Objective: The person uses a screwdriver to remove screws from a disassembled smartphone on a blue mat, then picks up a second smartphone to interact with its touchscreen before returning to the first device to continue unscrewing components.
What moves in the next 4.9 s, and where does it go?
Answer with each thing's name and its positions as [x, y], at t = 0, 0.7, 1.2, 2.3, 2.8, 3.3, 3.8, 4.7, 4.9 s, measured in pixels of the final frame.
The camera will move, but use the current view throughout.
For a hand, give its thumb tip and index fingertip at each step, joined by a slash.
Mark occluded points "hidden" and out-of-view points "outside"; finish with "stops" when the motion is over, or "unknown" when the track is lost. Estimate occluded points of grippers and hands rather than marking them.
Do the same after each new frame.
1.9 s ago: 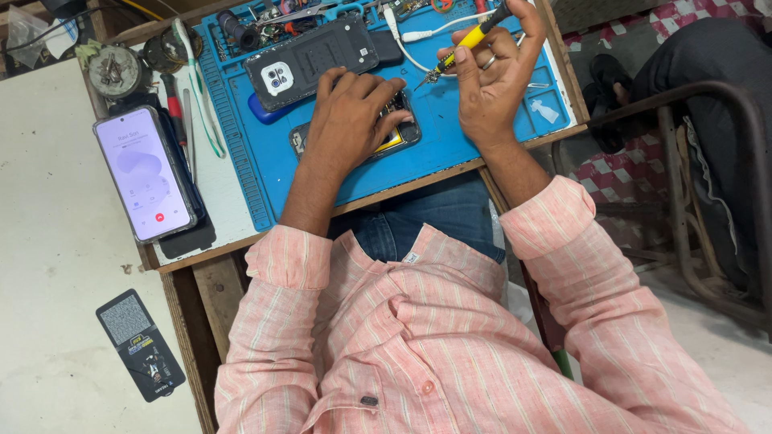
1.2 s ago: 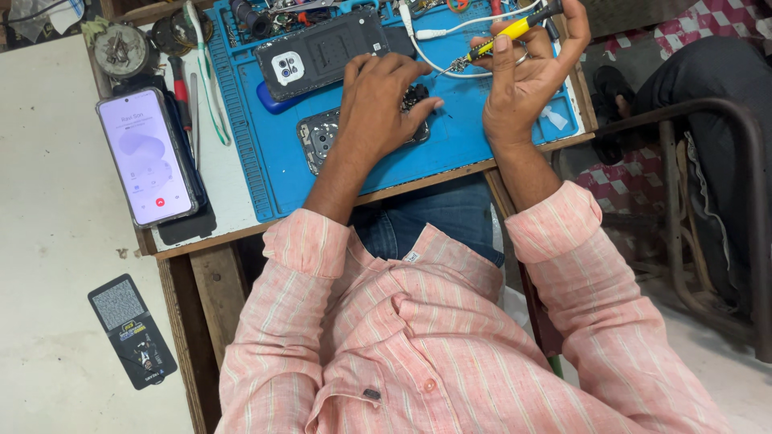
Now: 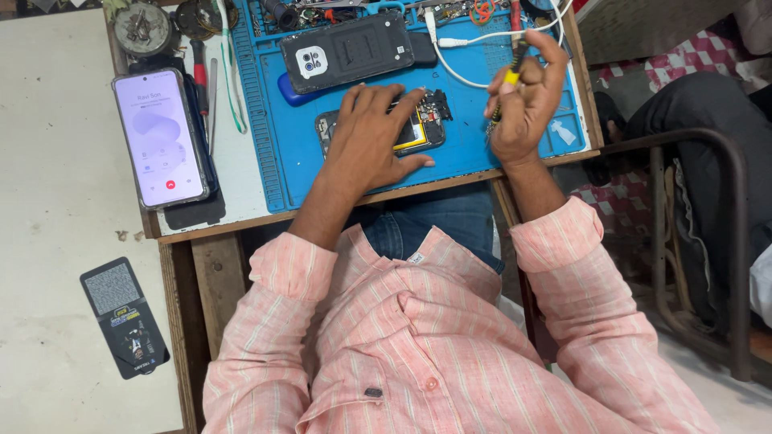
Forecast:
yellow and black screwdriver: [510, 80] [461, 110] [469, 105] [460, 111] [453, 118] [453, 122] [451, 117] stops
disassembled smartphone with exposed battery: [380, 128] [365, 134] [366, 135] [368, 136] [360, 139] [350, 151] stops
left hand: [431, 167]/[419, 91] [403, 171]/[394, 111] [401, 176]/[393, 124] [402, 177]/[396, 106] [373, 186]/[324, 90] [342, 193]/[294, 120] [340, 192]/[300, 121] stops
right hand: [505, 81]/[531, 34] [436, 123]/[428, 73] [436, 114]/[432, 72] [431, 123]/[421, 91] [427, 127]/[420, 97] [426, 131]/[422, 101] [424, 122]/[421, 98] [427, 118]/[421, 95] [430, 122]/[422, 96]

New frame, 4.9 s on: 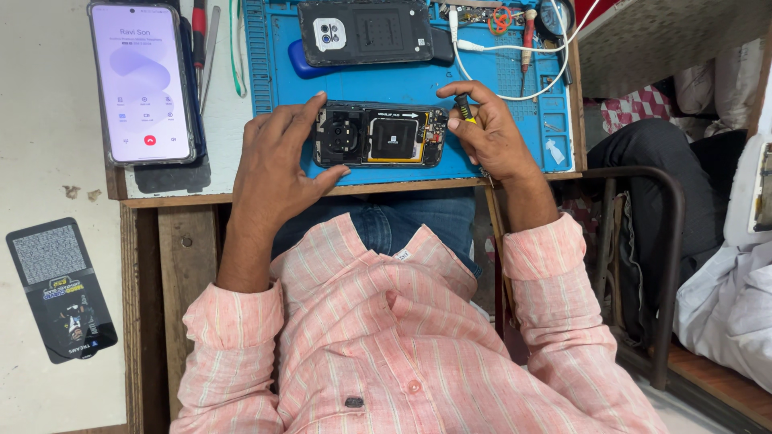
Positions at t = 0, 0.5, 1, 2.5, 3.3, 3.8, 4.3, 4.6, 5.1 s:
yellow and black screwdriver: [469, 119] [470, 122] [467, 123] [485, 134] [468, 136] [469, 141] [461, 147] stops
left hand: [346, 180]/[322, 94] [348, 178]/[322, 94] [346, 179]/[320, 94] [347, 177]/[323, 101] [346, 177]/[322, 100] [295, 112]/[288, 85] [215, 103]/[228, 81] [319, 140]/[312, 111] [225, 113]/[213, 64]
right hand: [448, 122]/[442, 93] [449, 128]/[442, 93] [447, 128]/[440, 94] [482, 136]/[522, 115] [457, 146]/[493, 123] [460, 153]/[496, 128] [457, 150]/[490, 131] stops

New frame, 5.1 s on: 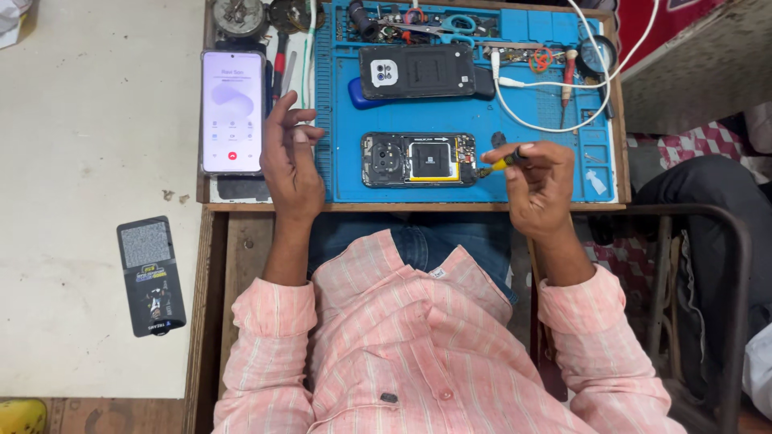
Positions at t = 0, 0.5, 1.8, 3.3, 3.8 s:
yellow and black screwdriver: [501, 164] [499, 157] [503, 162] [579, 135] [570, 136]
left hand: [299, 132]/[294, 95] [339, 134]/[333, 111] [407, 208]/[403, 201] [479, 135]/[482, 133] [435, 90]/[436, 85]
right hand: [500, 170]/[528, 148] [495, 165]/[527, 138] [495, 173]/[527, 150] [567, 139]/[624, 122] [557, 141]/[610, 123]

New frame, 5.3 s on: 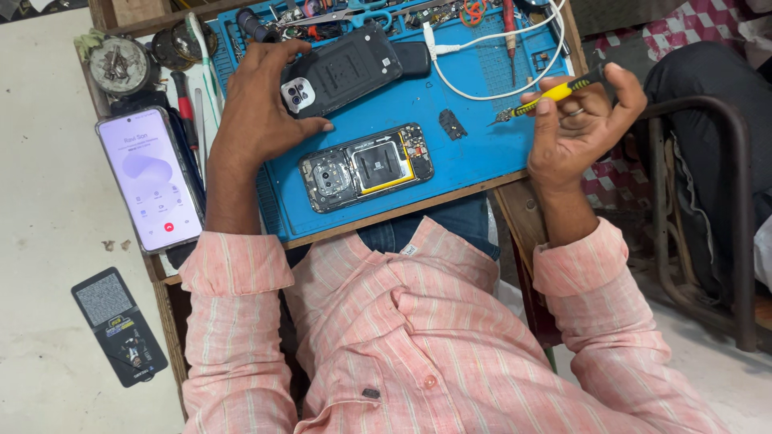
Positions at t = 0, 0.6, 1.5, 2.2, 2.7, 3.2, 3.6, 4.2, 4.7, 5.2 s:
yellow and black screwdriver: [555, 94] [459, 154] [450, 160] [444, 164] [443, 165] [444, 164] [444, 164] [455, 155] [456, 154] [505, 137]
left hand: [329, 135]/[304, 45] [407, 206]/[403, 142] [409, 205]/[393, 140] [411, 204]/[398, 144] [415, 208]/[401, 144] [416, 205]/[402, 147] [417, 205]/[408, 150] [421, 202]/[416, 163] [422, 198]/[420, 164] [406, 200]/[395, 164]
right hand: [546, 95]/[606, 74] [451, 166]/[491, 137] [437, 179]/[469, 148] [440, 181]/[463, 150] [443, 172]/[466, 147] [442, 173]/[471, 143] [440, 184]/[466, 148] [452, 162]/[485, 134] [453, 162]/[484, 139] [505, 140]/[535, 127]

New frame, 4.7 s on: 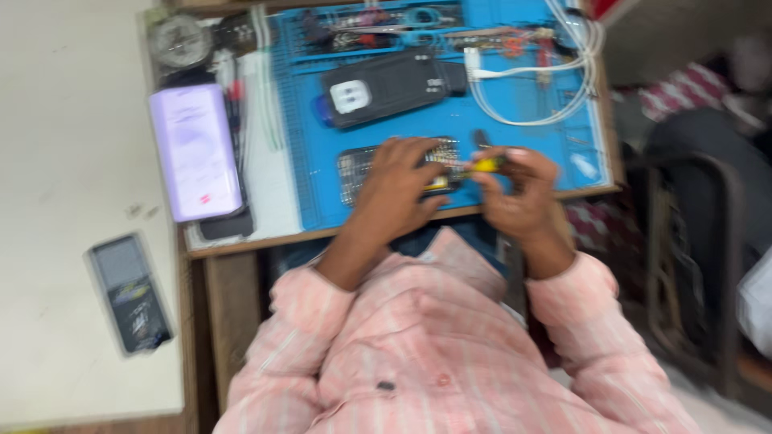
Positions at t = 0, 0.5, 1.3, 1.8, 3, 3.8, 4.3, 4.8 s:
yellow and black screwdriver: [485, 165] [526, 158] [579, 143] [605, 135] [620, 142] [614, 144] [611, 145] [615, 154]
disassembled smartphone with exposed battery: [398, 171] [397, 179] [390, 188] stops
smartphone with lit call screen: [197, 151] [197, 151] [197, 151] [184, 165] [189, 175] [232, 160] stops
wooden work tray with blue mat: [384, 116] [384, 116] [385, 130] [380, 124] [387, 130] [368, 156] [370, 131] [368, 155]
left hand: [445, 204]/[447, 171] [429, 204]/[424, 168] [172, 234]/[147, 204] [195, 231]/[147, 209] [211, 226]/[165, 219] [363, 216]/[345, 177] [342, 233]/[339, 227] [341, 257]/[338, 254]
right hand: [479, 174]/[515, 154] [526, 161]/[555, 152] [586, 130]/[582, 152] [589, 134]/[585, 140] [604, 135]/[595, 141] [639, 153]/[621, 159] [593, 133]/[605, 140] [596, 142]/[602, 147]

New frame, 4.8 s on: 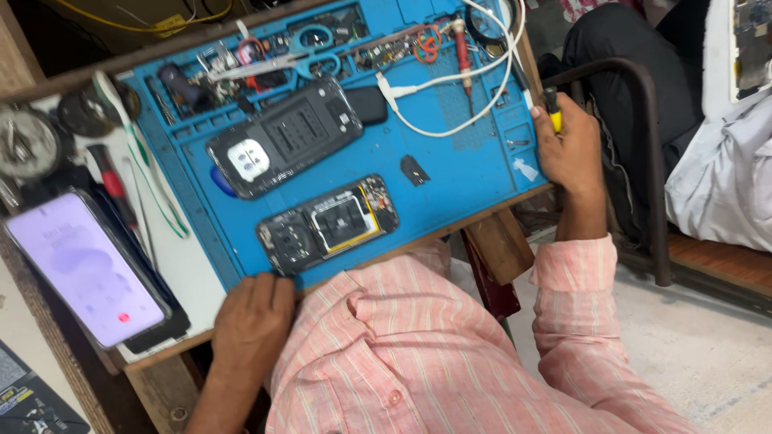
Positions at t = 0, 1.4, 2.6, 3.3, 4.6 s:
yellow and black screwdriver: [555, 119] [431, 177] [426, 192] [403, 212] [396, 249]
disassembled smartphone with exposed battery: [328, 225] [339, 216] [334, 223] [333, 224] [331, 242]
left hand: [283, 297]/[279, 297] [367, 229]/[359, 183] [379, 251]/[354, 195] [379, 254]/[355, 196] [377, 271]/[350, 212]
right hand: [535, 109]/[540, 112] [412, 193]/[462, 155] [415, 202]/[445, 162] [392, 226]/[408, 187] [396, 255]/[400, 242]

